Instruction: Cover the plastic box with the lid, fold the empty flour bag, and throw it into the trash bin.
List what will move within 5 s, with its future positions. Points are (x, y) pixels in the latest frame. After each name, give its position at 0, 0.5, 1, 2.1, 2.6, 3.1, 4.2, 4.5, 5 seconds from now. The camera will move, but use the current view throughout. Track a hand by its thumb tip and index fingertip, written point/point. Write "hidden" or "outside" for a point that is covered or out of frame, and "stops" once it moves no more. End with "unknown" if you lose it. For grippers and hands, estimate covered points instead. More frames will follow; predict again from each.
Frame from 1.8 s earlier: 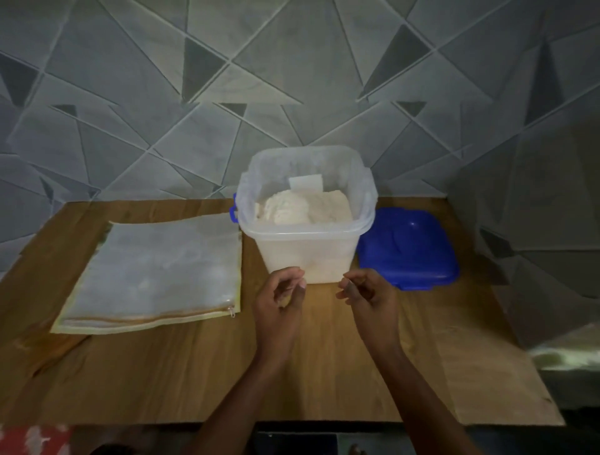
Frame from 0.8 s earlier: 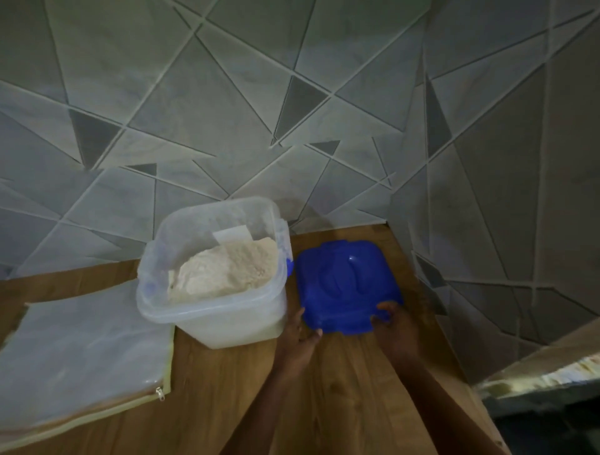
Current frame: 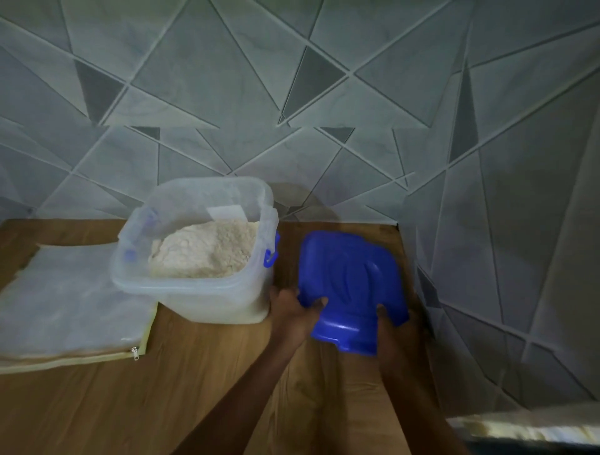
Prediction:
blue plastic lid: (352, 289) (326, 255) (204, 239) (195, 228) (202, 230) (206, 229) stops
left hand: (328, 298)/(311, 301) (297, 307)/(277, 316) (188, 295)/(169, 338) (133, 231)/(115, 226) (136, 231)/(119, 226) (140, 209)/(136, 226) (143, 200)/(136, 212) (139, 197)/(135, 207) (143, 202)/(129, 222)
right hand: (382, 302)/(407, 310) (375, 265)/(393, 260) (250, 203)/(269, 192) (224, 202)/(248, 187) (235, 208)/(260, 185) (238, 203)/(278, 204) (232, 196)/(268, 202) (243, 195)/(271, 199) (239, 196)/(274, 201)

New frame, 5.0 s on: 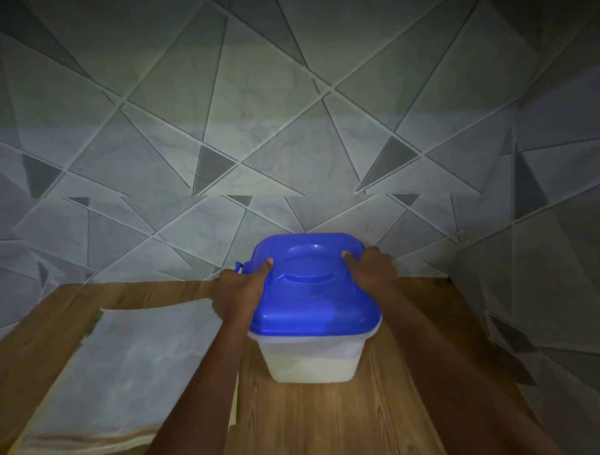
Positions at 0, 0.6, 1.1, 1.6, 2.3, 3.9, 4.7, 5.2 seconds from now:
blue plastic lid: (310, 281) (309, 282) (310, 278) (312, 255) (316, 250) (306, 252) stops
translucent plastic flour box: (311, 342) (311, 342) (311, 342) (314, 312) (317, 302) (310, 298) stops
empty printed flour bag: (127, 377) (127, 377) (127, 377) (127, 377) (127, 377) (152, 360) (148, 354) (157, 355)
left hand: (271, 257)/(246, 277) (270, 257)/(250, 276) (279, 284)/(246, 267) (279, 257)/(258, 247) (272, 285)/(265, 277) (36, 396)/(36, 381) (7, 400)/(25, 396) (26, 412)/(37, 407)
right hand: (346, 251)/(370, 256) (347, 253)/(369, 257) (349, 273)/(367, 258) (351, 250)/(367, 238) (350, 289)/(374, 274) (211, 377)/(211, 364) (216, 374)/(212, 363) (224, 348)/(228, 345)

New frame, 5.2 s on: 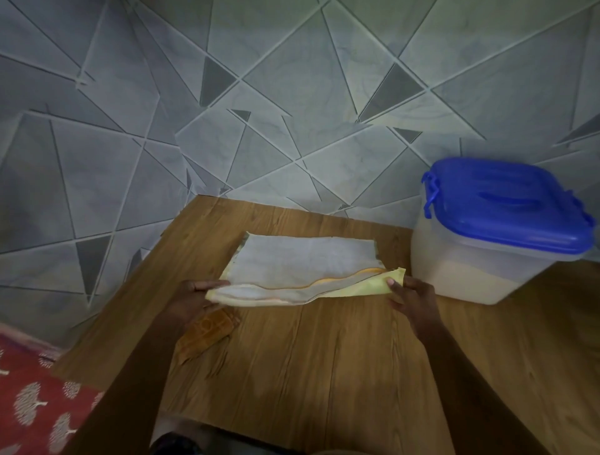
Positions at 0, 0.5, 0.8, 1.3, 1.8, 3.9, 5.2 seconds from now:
empty printed flour bag: (306, 273) (314, 271) (315, 271) (318, 280) (318, 281) (335, 301) (300, 283)
left hand: (223, 293)/(226, 291) (234, 277)/(233, 285) (236, 266)/(229, 265) (255, 291)/(238, 279) (243, 297)/(235, 300) (293, 300)/(258, 289) (295, 278)/(292, 263)
right hand: (389, 281)/(387, 279) (384, 283)/(388, 274) (383, 298)/(386, 280) (385, 280)/(395, 278) (384, 302)/(389, 291) (360, 316)/(388, 290) (342, 308)/(338, 282)

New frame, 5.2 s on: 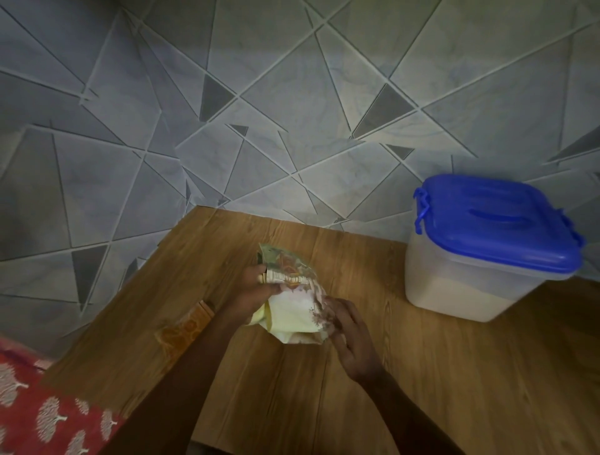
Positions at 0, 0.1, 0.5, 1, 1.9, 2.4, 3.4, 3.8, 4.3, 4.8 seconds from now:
empty printed flour bag: (291, 296) (290, 294) (268, 295) (212, 323) outside outside outside outside outside outside
left hand: (285, 291)/(283, 276) (282, 290)/(279, 274) (254, 290)/(248, 267) (191, 357)/(166, 311) outside outside outside outside outside outside
right hand: (331, 323)/(328, 296) (335, 311)/(332, 291) (301, 308)/(297, 301) (253, 335)/(252, 319) outside outside outside/(171, 450) outside outside outside

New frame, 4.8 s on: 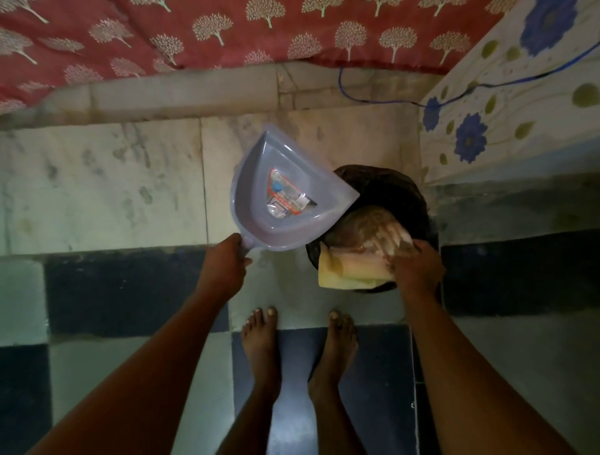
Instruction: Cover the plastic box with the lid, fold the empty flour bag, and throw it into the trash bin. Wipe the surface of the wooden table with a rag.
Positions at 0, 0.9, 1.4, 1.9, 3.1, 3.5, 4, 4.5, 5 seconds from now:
empty printed flour bag: (362, 250) hidden hidden hidden (391, 266) stops
lavender plastic dustpan: (287, 194) (342, 209) outside hidden hidden hidden hidden hidden hidden
left hand: (245, 260)/(247, 252) (274, 277)/(279, 262) unknown
right hand: (395, 250)/(406, 241) (401, 265)/(400, 256) unknown

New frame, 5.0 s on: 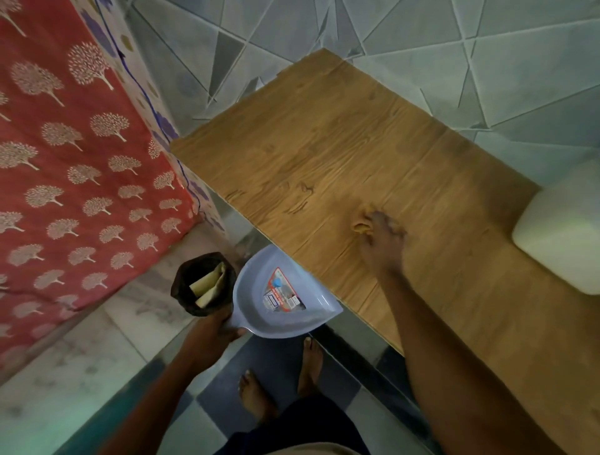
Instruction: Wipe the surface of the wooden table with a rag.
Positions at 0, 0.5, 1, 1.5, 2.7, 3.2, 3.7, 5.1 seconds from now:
lavender plastic dustpan: (280, 294) (290, 282) (297, 284) (283, 274) (290, 274) (297, 281) (313, 297) (362, 335)
orange rag: (373, 225) (349, 246) (373, 229) (401, 178) (326, 227) (331, 246) (338, 269) hidden
left hand: (243, 329)/(242, 315) (262, 311)/(259, 306) (270, 311)/(271, 305) (261, 304)/(256, 300) (274, 305)/(267, 308) (283, 310)/(279, 315) (299, 321)/(292, 327) (356, 365)/(349, 364)
right hand: (361, 240)/(366, 219) (355, 246)/(351, 231) (369, 239)/(369, 221) (411, 178)/(407, 168) (330, 230)/(321, 217) unknown

